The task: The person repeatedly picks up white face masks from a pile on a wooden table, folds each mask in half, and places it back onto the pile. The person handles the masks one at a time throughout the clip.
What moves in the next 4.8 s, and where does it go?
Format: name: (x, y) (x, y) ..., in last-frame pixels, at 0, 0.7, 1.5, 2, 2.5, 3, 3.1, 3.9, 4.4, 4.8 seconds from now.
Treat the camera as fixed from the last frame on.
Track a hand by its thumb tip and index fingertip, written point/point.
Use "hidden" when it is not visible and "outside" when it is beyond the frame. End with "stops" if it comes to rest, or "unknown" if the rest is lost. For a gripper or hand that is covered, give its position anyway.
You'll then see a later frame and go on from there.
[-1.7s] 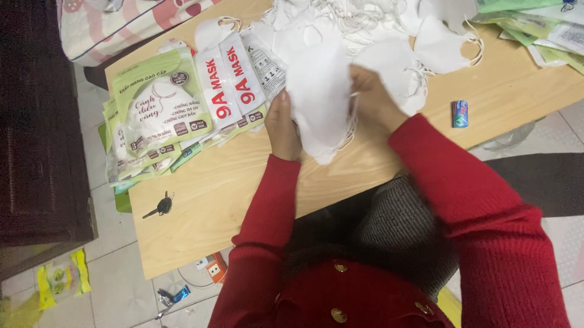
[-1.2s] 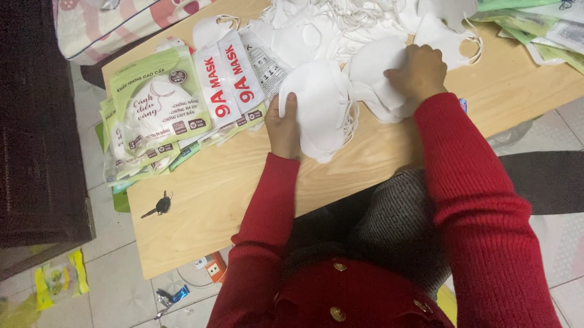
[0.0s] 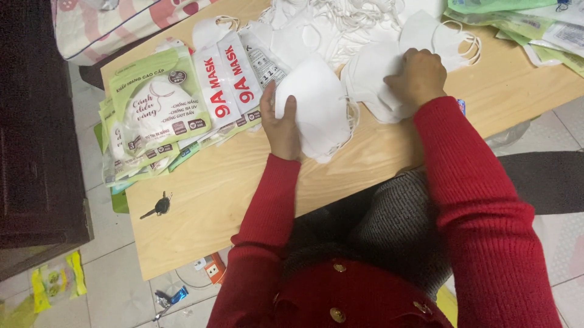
white face mask: (376, 77) (341, 78) (316, 107) hidden hidden hidden hidden hidden hidden hidden
white face mask: hidden hidden (378, 63) (315, 103) (317, 102) (317, 102) hidden hidden hidden hidden
white face mask: hidden hidden hidden (381, 74) (381, 76) (365, 67) (321, 99) (323, 106) hidden hidden
white face mask: hidden hidden hidden hidden hidden hidden hidden (373, 74) (321, 94) (314, 97)
left hand: (291, 99)/(272, 84) (280, 90)/(271, 78) (291, 101)/(291, 88) (294, 97)/(288, 87) (292, 98)/(291, 85) (292, 91)/(293, 85) (294, 90)/(296, 86) (298, 99)/(299, 92) (283, 95)/(282, 82) (292, 100)/(267, 76)
right hand: (390, 78)/(405, 63) (358, 75)/(363, 67) (395, 64)/(398, 76) (320, 124)/(316, 114) (391, 92)/(389, 80) (379, 69)/(374, 58) (351, 86)/(345, 78) (384, 82)/(388, 81) (351, 87)/(343, 77) (349, 87)/(345, 78)

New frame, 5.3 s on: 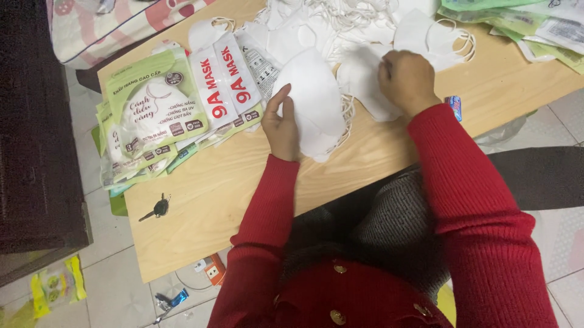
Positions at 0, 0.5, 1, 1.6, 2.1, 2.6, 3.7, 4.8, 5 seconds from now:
white face mask: (365, 77) (306, 93) (306, 100) hidden hidden hidden hidden hidden hidden
white face mask: hidden (372, 78) (370, 79) (307, 96) (308, 105) (308, 105) hidden hidden hidden
white face mask: hidden hidden hidden (368, 79) (366, 74) (358, 72) (305, 102) hidden hidden
white face mask: hidden hidden hidden hidden hidden hidden (365, 69) (300, 87) (304, 89)
left hand: (287, 100)/(286, 86) (296, 95)/(299, 90) (286, 101)/(278, 84) (303, 94)/(299, 84) (287, 101)/(252, 80) (290, 96)/(291, 90) (278, 97)/(275, 85) (285, 92)/(274, 80) (287, 99)/(245, 84)
right hand: (385, 69)/(385, 62) (311, 121)/(308, 110) (381, 96)/(383, 87) (313, 120)/(312, 114) (367, 101)/(369, 87) (359, 83)/(354, 75) (384, 64)/(383, 59) (376, 96)/(376, 89) (373, 97)/(377, 88)

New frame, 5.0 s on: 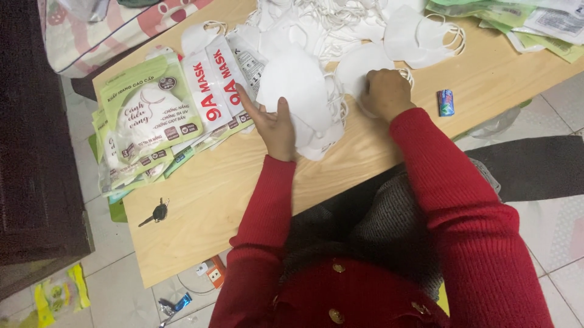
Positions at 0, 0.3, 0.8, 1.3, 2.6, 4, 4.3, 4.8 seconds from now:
white face mask: (365, 71) (365, 71) (367, 72) (367, 73) (305, 93) hidden hidden hidden
white face mask: hidden hidden hidden hidden (367, 72) (296, 93) (302, 95) hidden
white face mask: hidden hidden hidden hidden hidden (365, 75) (349, 62) (298, 94)
left hand: (281, 101)/(238, 87) (282, 101)/(275, 84) (280, 100)/(274, 85) (279, 98)/(275, 85) (293, 94)/(293, 86) (291, 102)/(243, 91) (291, 101)/(284, 87) (276, 94)/(279, 88)
right hand: (367, 95)/(370, 86) (367, 97)/(370, 91) (363, 104)/(367, 97) (369, 108)/(371, 94) (371, 99)/(379, 90) (372, 95)/(372, 88) (361, 68)/(355, 56) (347, 73)/(349, 63)

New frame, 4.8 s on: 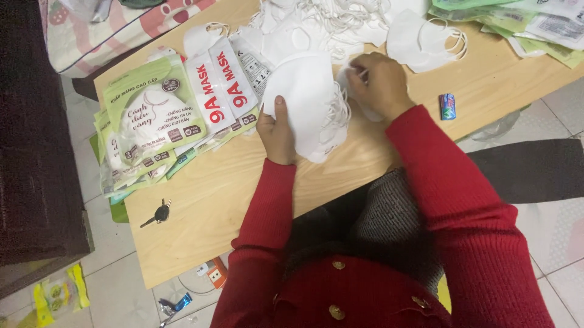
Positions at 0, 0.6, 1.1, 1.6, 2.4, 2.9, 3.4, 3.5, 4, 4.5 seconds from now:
white face mask: (358, 82) (310, 100) hidden hidden hidden hidden hidden hidden hidden hidden
white face mask: hidden (362, 72) (301, 85) (246, 89) (303, 93) hidden hidden hidden hidden hidden
stack of white face masks: (316, 117) (316, 117) (316, 117) (326, 101) (372, 85) stops
white face mask: hidden hidden hidden hidden (372, 62) (302, 98) (304, 104) (304, 104) hidden hidden
white face mask: hidden hidden hidden hidden hidden (374, 69) (373, 70) (373, 68) (305, 100) (307, 107)
left hand: (278, 95)/(281, 89) (296, 98)/(296, 91) (302, 107)/(290, 87) (225, 97)/(232, 87) (292, 95)/(281, 84) (278, 100)/(254, 92) (293, 107)/(253, 89) (292, 106)/(253, 90) (296, 104)/(255, 91) (296, 108)/(303, 100)
right hand: (349, 75)/(351, 64) (369, 91)/(372, 87) (313, 109)/(314, 97) (314, 143)/(305, 116) (382, 65)/(389, 80) (307, 132)/(304, 119) (372, 97)/(371, 89) (376, 92)/(373, 82) (310, 135)/(307, 127) (388, 82)/(386, 77)

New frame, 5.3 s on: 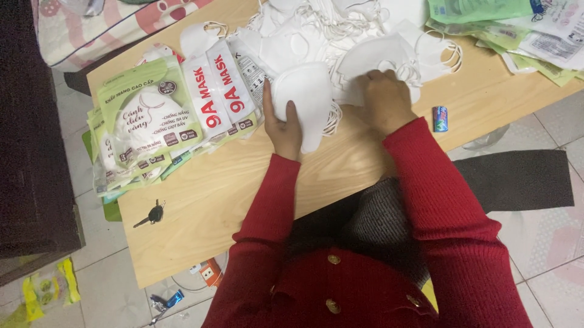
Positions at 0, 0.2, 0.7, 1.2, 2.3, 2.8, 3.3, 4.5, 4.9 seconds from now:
white face mask: (372, 66) (372, 66) (302, 97) (306, 101) hidden hidden hidden hidden hidden
white face mask: hidden hidden (376, 70) (375, 69) (303, 99) hidden hidden hidden hidden
white face mask: hidden hidden hidden hidden (379, 62) (305, 93) (304, 98) hidden hidden
white face mask: hidden hidden hidden hidden hidden (382, 69) (382, 65) (301, 98) hidden
white face mask: hidden hidden hidden hidden hidden hidden hidden (372, 66) (309, 94)
left hand: (287, 102)/(265, 81) (290, 103)/(292, 92) (287, 98)/(286, 91) (286, 100)/(270, 80) (286, 102)/(287, 88) (292, 100)/(283, 86) (289, 103)/(289, 88) (286, 101)/(285, 87) (291, 98)/(285, 85)
right hand: (352, 105)/(360, 83) (372, 95)/(373, 89) (310, 136)/(305, 124) (382, 92)/(381, 85) (388, 79)/(389, 77) (305, 128)/(303, 123) (388, 80)/(390, 84) (364, 99)/(367, 87) (320, 115)/(312, 93)

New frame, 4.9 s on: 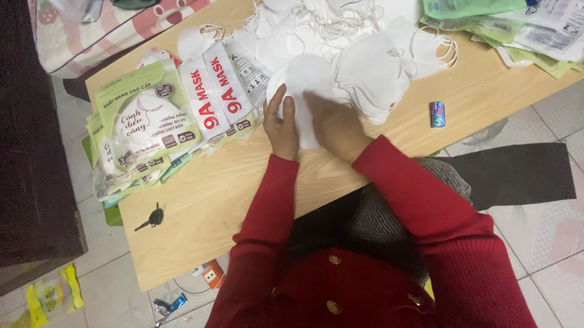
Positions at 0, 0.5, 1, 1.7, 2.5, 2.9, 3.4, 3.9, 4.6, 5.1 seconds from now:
white face mask: (372, 69) (372, 69) (370, 67) (369, 57) (307, 100) hidden hidden hidden hidden hidden
white face mask: hidden hidden hidden hidden (371, 66) (307, 96) (307, 102) (307, 102) hidden hidden
white face mask: hidden hidden hidden hidden hidden (375, 66) (370, 66) (337, 56) (314, 106) hidden
white face mask: hidden hidden hidden hidden hidden hidden hidden hidden (367, 63) (310, 94)
left hand: (288, 99)/(281, 87) (283, 100)/(268, 80) (287, 102)/(290, 89) (290, 99)/(290, 88) (289, 102)/(289, 88) (295, 95)/(290, 87) (290, 102)/(267, 82) (295, 96)/(291, 87) (299, 100)/(298, 92) (292, 96)/(282, 84)
right hand: (317, 115)/(308, 94) (377, 94)/(376, 84) (383, 88)/(381, 84) (382, 69)/(382, 58) (381, 89)/(381, 83) (323, 113)/(322, 106) (379, 77)/(383, 78) (347, 93)/(346, 82) (376, 82)/(376, 77) (309, 124)/(308, 116)

